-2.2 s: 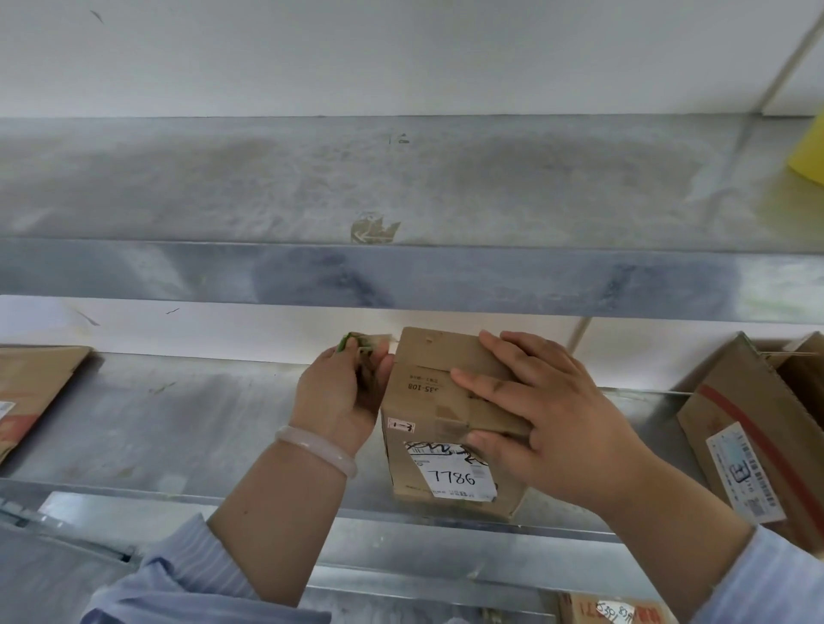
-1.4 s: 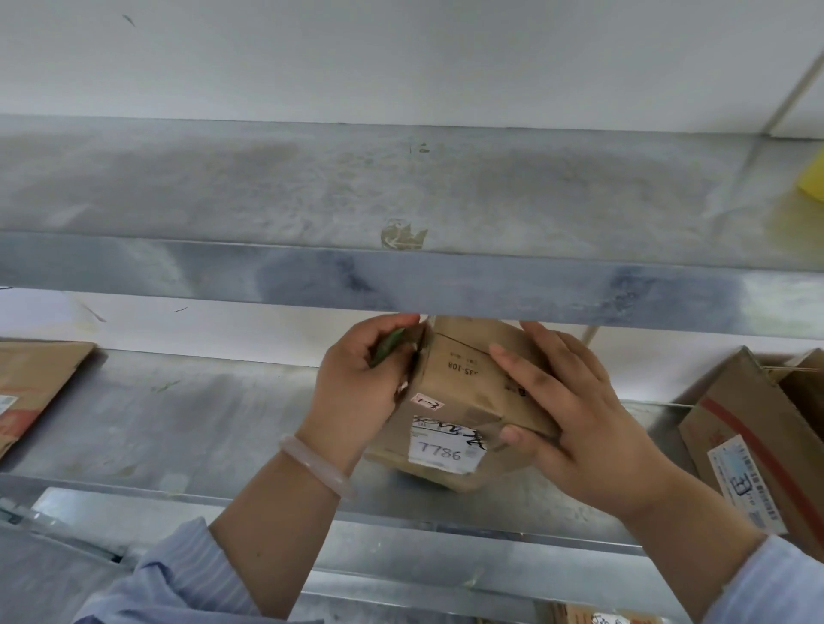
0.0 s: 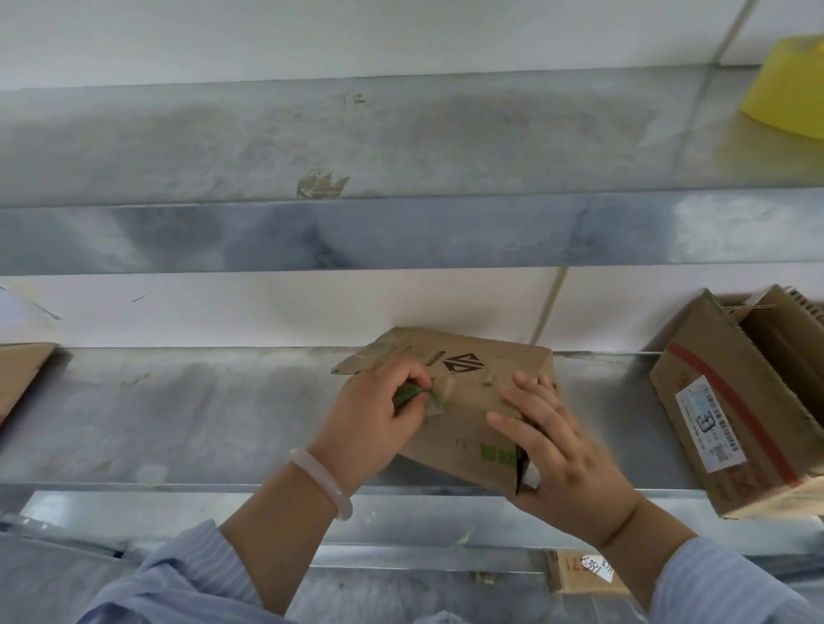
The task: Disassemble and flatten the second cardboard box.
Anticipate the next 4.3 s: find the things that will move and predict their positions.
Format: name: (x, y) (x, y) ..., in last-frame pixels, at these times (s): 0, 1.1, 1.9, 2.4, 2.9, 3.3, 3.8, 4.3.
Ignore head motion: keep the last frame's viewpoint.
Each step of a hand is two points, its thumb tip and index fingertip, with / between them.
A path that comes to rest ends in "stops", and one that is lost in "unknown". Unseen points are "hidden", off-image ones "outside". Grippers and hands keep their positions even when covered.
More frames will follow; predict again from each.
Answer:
cardboard box with black diamond logo: (457, 405) (421, 402) (421, 400) (424, 402) (430, 408) (419, 399) (419, 399) (439, 407)
crumpled brown and green tape strip: (422, 392) hidden hidden (459, 410) (417, 394) (516, 380) (619, 397) (619, 397)
left hand: (421, 394)/(430, 386) (478, 384)/(497, 371) (478, 415)/(496, 400) (452, 401)/(467, 395) (408, 389)/(427, 377) (515, 368)/(522, 359) (517, 459)/(474, 395) (437, 449)/(410, 405)
right hand: (487, 463)/(490, 407) (495, 476)/(488, 450) (498, 478)/(489, 448) (498, 479)/(488, 450) (491, 481)/(484, 448) (547, 454)/(536, 450) (550, 422)/(536, 383) (525, 407)/(515, 371)

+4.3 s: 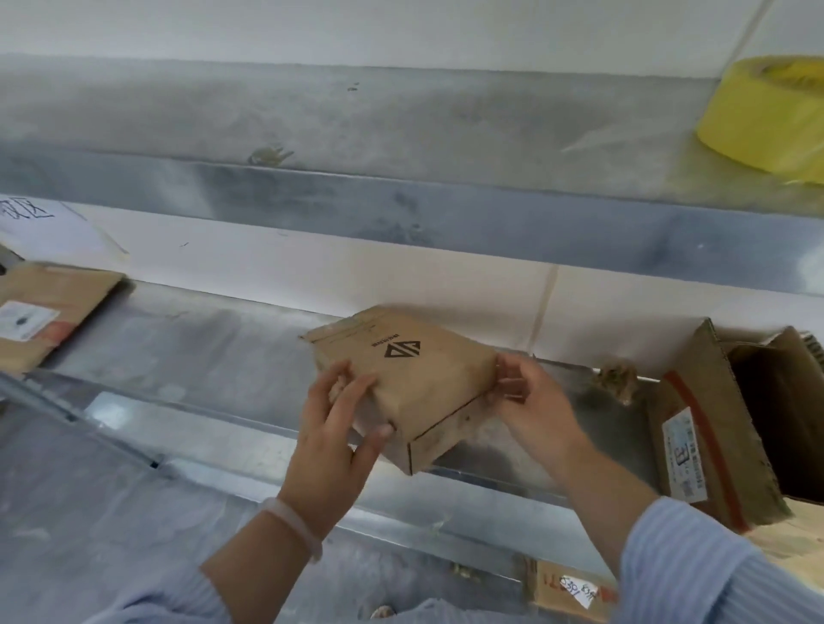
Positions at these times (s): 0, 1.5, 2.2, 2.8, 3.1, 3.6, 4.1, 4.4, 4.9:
cardboard box with black diamond logo: (409, 383) (419, 388) (404, 409) (378, 428) (384, 425) (396, 412) (395, 412) (401, 420) (400, 420)
left hand: (387, 415)/(373, 372) (402, 398)/(365, 375) (362, 488)/(379, 385) (346, 541)/(335, 437) (375, 455)/(352, 397) (386, 416)/(375, 362) (388, 455)/(379, 384) (395, 409)/(384, 375) (400, 399)/(396, 351)
right hand: (493, 401)/(486, 363) (446, 391)/(498, 327) (489, 431)/(462, 402) (414, 482)/(399, 451) (391, 462)/(396, 399) (390, 420)/(414, 367) (388, 437)/(409, 380) (400, 391)/(424, 348) (403, 382)/(422, 345)

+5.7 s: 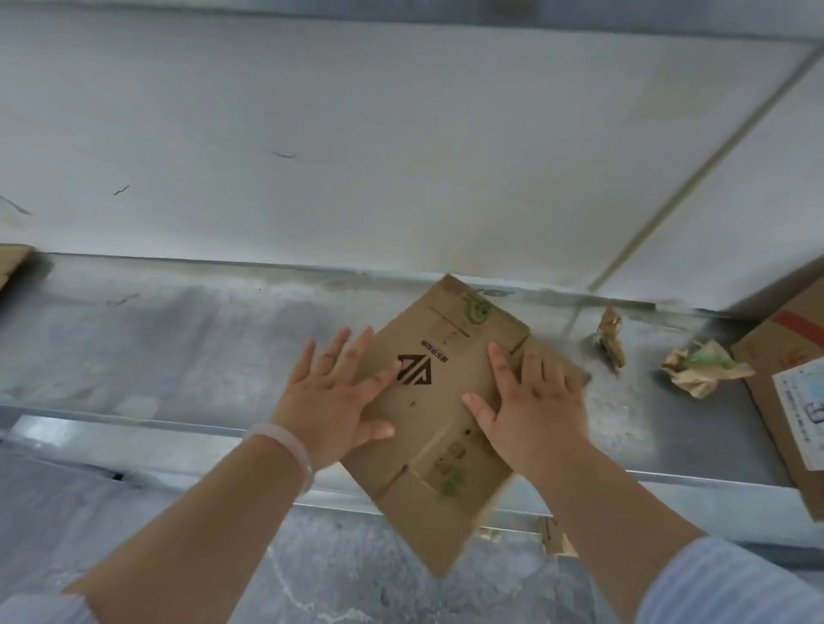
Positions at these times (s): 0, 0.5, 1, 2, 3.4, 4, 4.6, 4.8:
cardboard box with black diamond logo: (444, 414) (439, 407) (437, 405) (435, 405) outside outside outside outside
left hand: (395, 418)/(400, 354) (412, 402)/(396, 343) (419, 392)/(392, 328) (419, 438)/(394, 365) outside outside outside outside
right hand: (468, 388)/(497, 338) (463, 416)/(479, 349) (455, 389)/(478, 328) (456, 438)/(475, 367) outside/(43, 387) outside outside outside

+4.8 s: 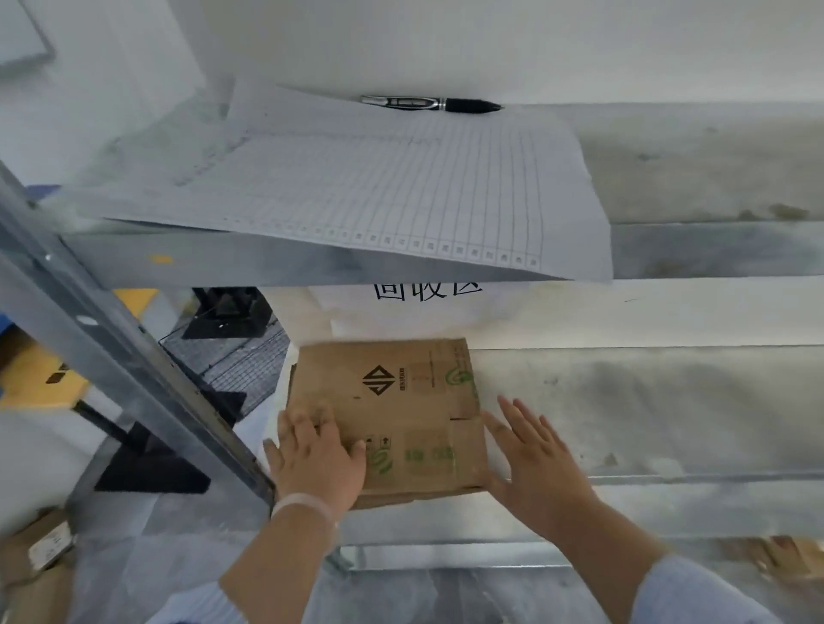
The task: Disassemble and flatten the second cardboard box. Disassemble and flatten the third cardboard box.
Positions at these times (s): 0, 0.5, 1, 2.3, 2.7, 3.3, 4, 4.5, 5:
cardboard box with black diamond logo: (386, 416) (413, 428) hidden hidden hidden hidden hidden hidden hidden
left hand: (357, 432)/(318, 393) (680, 443)/(679, 388) outside outside outside outside outside outside outside
right hand: (474, 459)/(483, 397) (748, 483)/(775, 416) outside outside outside outside outside outside outside

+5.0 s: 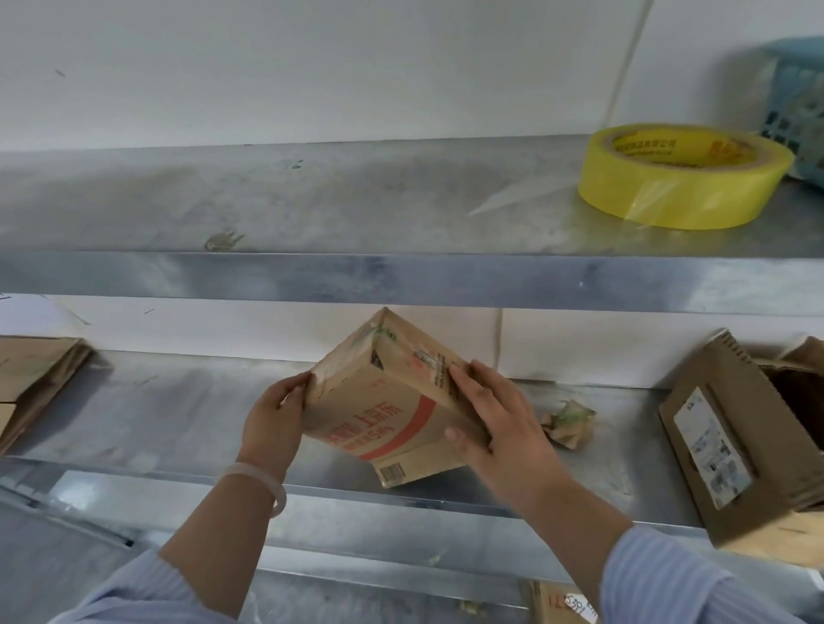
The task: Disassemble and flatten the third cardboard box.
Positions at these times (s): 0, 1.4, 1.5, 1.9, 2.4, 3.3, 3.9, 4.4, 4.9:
cardboard box with red stripe: (393, 399) (417, 386) (416, 385) (421, 392) (418, 384) (404, 390) (413, 398) (419, 396) (410, 392)
left hand: (293, 387)/(312, 375) (378, 366)/(378, 336) (371, 370)/(376, 337) (400, 386)/(404, 354) (392, 371)/(387, 329) (381, 375)/(353, 327) (388, 383)/(373, 324) (386, 377)/(392, 339) (393, 401)/(388, 342)
right hand: (446, 427)/(453, 367) (433, 411)/(459, 327) (437, 417)/(464, 334) (442, 440)/(481, 366) (441, 410)/(464, 330) (442, 444)/(469, 367) (451, 448)/(478, 374) (452, 441)/(479, 366) (465, 378)/(475, 338)

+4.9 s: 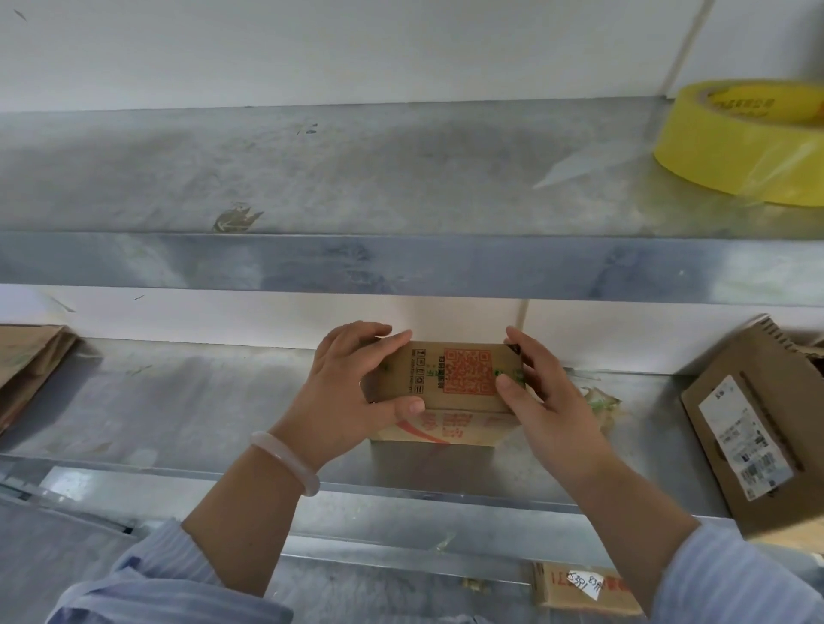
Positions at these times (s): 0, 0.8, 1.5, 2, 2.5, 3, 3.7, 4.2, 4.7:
cardboard box with red stripe: (444, 390) (438, 378) (416, 378) (408, 388) (407, 392) (413, 386) (400, 381) (397, 387) (399, 393)
left hand: (421, 397)/(411, 332) (397, 373)/(365, 303) (386, 363)/(390, 314) (413, 403)/(411, 342) (417, 425)/(415, 333) (419, 411)/(417, 323) (400, 402)/(398, 321) (408, 412)/(402, 325) (396, 409)/(395, 327)
right hand: (497, 371)/(509, 328) (515, 389)/(520, 353) (406, 422)/(420, 341) (405, 438)/(421, 363) (420, 406)/(423, 360) (429, 374)/(428, 354) (422, 367)/(409, 346) (414, 352)/(411, 354) (412, 356)/(409, 352)

